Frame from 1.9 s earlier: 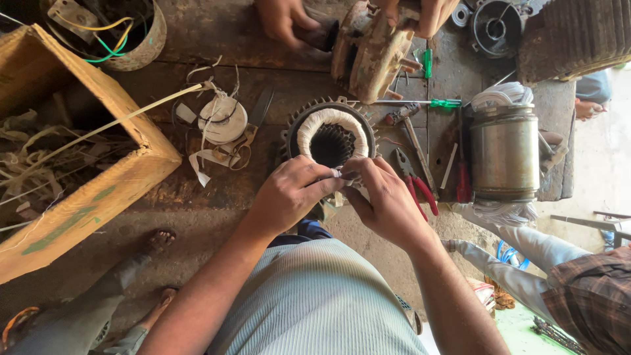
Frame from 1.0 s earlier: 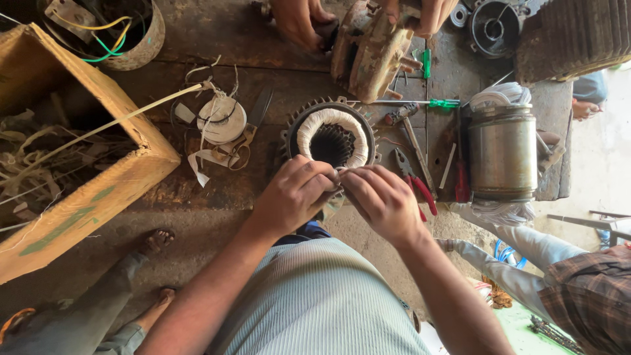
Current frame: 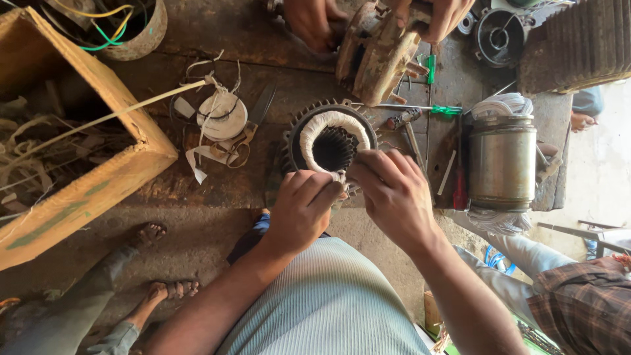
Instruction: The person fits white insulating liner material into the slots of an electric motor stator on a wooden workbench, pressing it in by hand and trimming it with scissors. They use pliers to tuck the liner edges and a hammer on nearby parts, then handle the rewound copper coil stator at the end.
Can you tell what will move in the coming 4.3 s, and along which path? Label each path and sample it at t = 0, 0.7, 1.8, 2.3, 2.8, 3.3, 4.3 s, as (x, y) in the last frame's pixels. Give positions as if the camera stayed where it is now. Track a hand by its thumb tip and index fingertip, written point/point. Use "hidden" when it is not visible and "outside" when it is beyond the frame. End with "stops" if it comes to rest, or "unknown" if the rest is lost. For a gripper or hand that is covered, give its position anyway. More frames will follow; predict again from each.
short strip of white cotton tape: (338, 177) (332, 160) (328, 177) (342, 174) (345, 179) stops
left hand: (337, 196)/(340, 189) (336, 181)/(343, 161) (315, 177)/(311, 176) (353, 178)/(329, 173) (348, 182)/(332, 181) (346, 170)/(325, 169) (343, 188)/(346, 175)
right hand: (360, 180)/(351, 170) (368, 191)/(372, 179) (358, 193)/(355, 177) (349, 197)/(356, 190) (347, 199)/(346, 187) (352, 194)/(351, 184) (359, 194)/(361, 174)

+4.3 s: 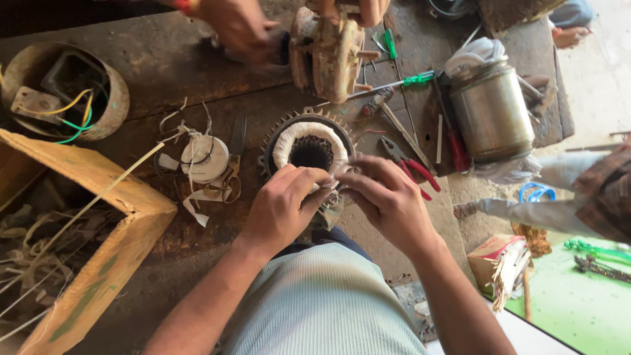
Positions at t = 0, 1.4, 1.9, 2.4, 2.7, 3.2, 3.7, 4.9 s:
short strip of white cotton tape: (328, 181) (337, 194) (331, 195) (329, 195) (328, 195) (327, 193) (326, 195) (322, 191)
left hand: (328, 193)/(326, 180) (326, 201)/(335, 191) (328, 200)/(326, 189) (323, 206)/(325, 192) (322, 207)/(325, 195) (321, 208)/(324, 196) (319, 205)/(321, 196) (321, 200)/(315, 191)
right hand: (345, 194)/(339, 175) (342, 199)/(343, 190) (337, 203)/(339, 194) (335, 203)/(338, 192) (334, 200)/(339, 192) (336, 200)/(339, 191) (337, 202)/(336, 193) (324, 204)/(331, 200)

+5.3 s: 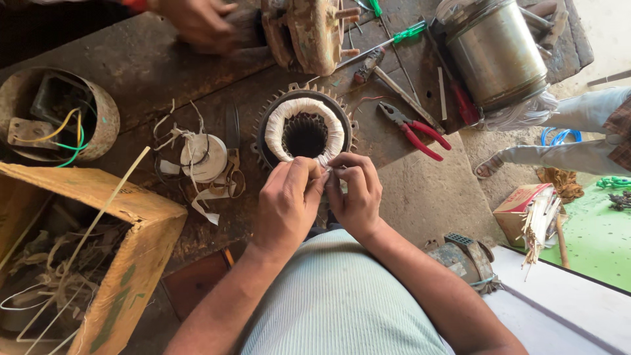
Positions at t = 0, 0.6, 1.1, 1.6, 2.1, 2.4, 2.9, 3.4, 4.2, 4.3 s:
left hand: (325, 174)/(317, 170) (326, 172)/(324, 162) (320, 164)/(318, 154) (321, 165)/(321, 153) (328, 178)/(324, 161) (316, 171)/(310, 164) (321, 170)/(317, 159) (322, 173)/(319, 161) (323, 174)/(317, 166) (323, 173)/(316, 166)

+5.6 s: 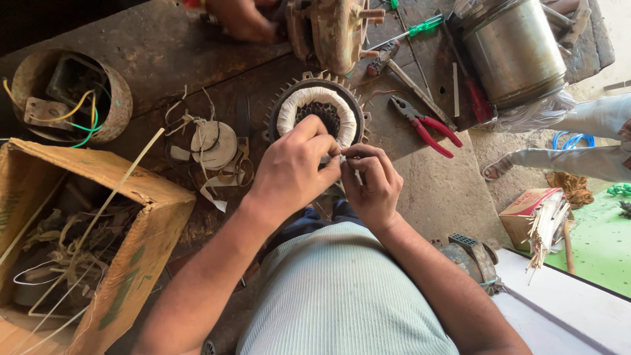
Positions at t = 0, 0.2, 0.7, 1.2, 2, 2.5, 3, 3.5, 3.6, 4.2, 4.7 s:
short strip of white cotton tape: (342, 158) (340, 155) (332, 145) (328, 151) (322, 135) (334, 155) (336, 152) (337, 150) (338, 148) (344, 122) (344, 122)
left hand: (337, 160)/(332, 151) (337, 156)/(333, 146) (329, 133)/(318, 121) (345, 154)/(329, 144) (284, 119)/(276, 109) (340, 153)/(325, 147) (327, 147)/(328, 144) (332, 134)/(327, 135) (336, 132)/(328, 134) (250, 159)/(236, 155) (247, 135)/(234, 129)
right hand: (346, 161)/(354, 163) (345, 160)/(352, 161) (346, 165)/(352, 161) (346, 167)/(348, 158) (342, 167)/(345, 161) (338, 170)/(346, 159) (344, 165)/(343, 152) (344, 165)/(341, 154) (343, 164)/(341, 153) (382, 185)/(383, 176) (391, 182)/(390, 174)

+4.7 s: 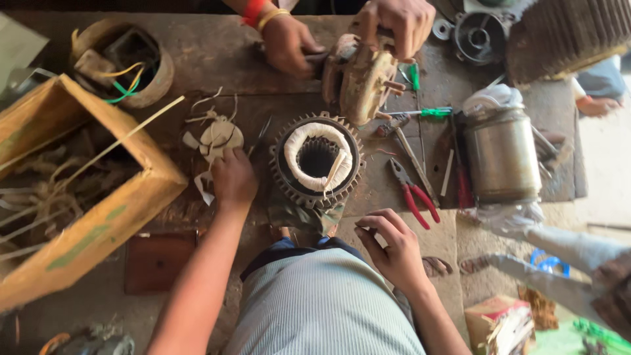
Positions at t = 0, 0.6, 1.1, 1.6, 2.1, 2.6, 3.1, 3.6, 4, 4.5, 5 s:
large brass-handled scissors: (250, 151) (300, 209) (398, 215) (372, 230) (337, 211) (380, 218) (367, 225) (338, 211) (383, 194) (435, 172) (438, 156)
short strip of white cotton tape: (335, 168) (335, 168) (335, 168) (319, 168) (314, 193) (297, 203) (283, 198) (269, 193) (256, 188) hidden hidden
left hand: (251, 148)/(242, 139) (294, 234)/(308, 229) (385, 220)/(382, 205) (328, 185)/(319, 184) (320, 197)/(318, 195) (301, 199)/(303, 188) (327, 193)/(323, 192) (326, 194)/(325, 197) (300, 183)/(290, 177) (336, 187)/(330, 174) (337, 186)/(324, 175)
right hand: (360, 231)/(362, 224) (367, 248)/(350, 242) (394, 265)/(384, 250) (428, 234)/(390, 260) (390, 208)/(360, 242) (431, 235)/(400, 249) (406, 242)/(383, 248) (382, 221)/(365, 243) (399, 226)/(390, 225) (430, 186)/(443, 186) (435, 161)/(442, 157)

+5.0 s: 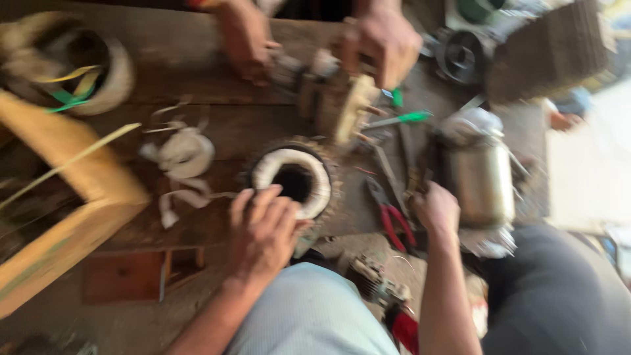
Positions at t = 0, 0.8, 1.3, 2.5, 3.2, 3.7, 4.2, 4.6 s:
long green-handled screwdriver: (386, 121) (386, 121) (386, 121) (483, 133) (340, 79) (286, 186) (344, 115) (338, 132)
left hand: (308, 221)/(295, 207) (196, 224)/(190, 210) (224, 197)/(215, 185) (258, 205)/(243, 188) (262, 168)/(234, 150) (261, 171)/(240, 159) (259, 167)/(239, 155) (270, 149)/(246, 123)
right hand: (411, 186)/(418, 181) (338, 221)/(345, 207) (371, 197)/(379, 184) (500, 148)/(503, 128) (274, 41)/(263, 71) (246, 184)/(280, 199) (273, 25)/(289, 88) (316, 56)/(308, 111)

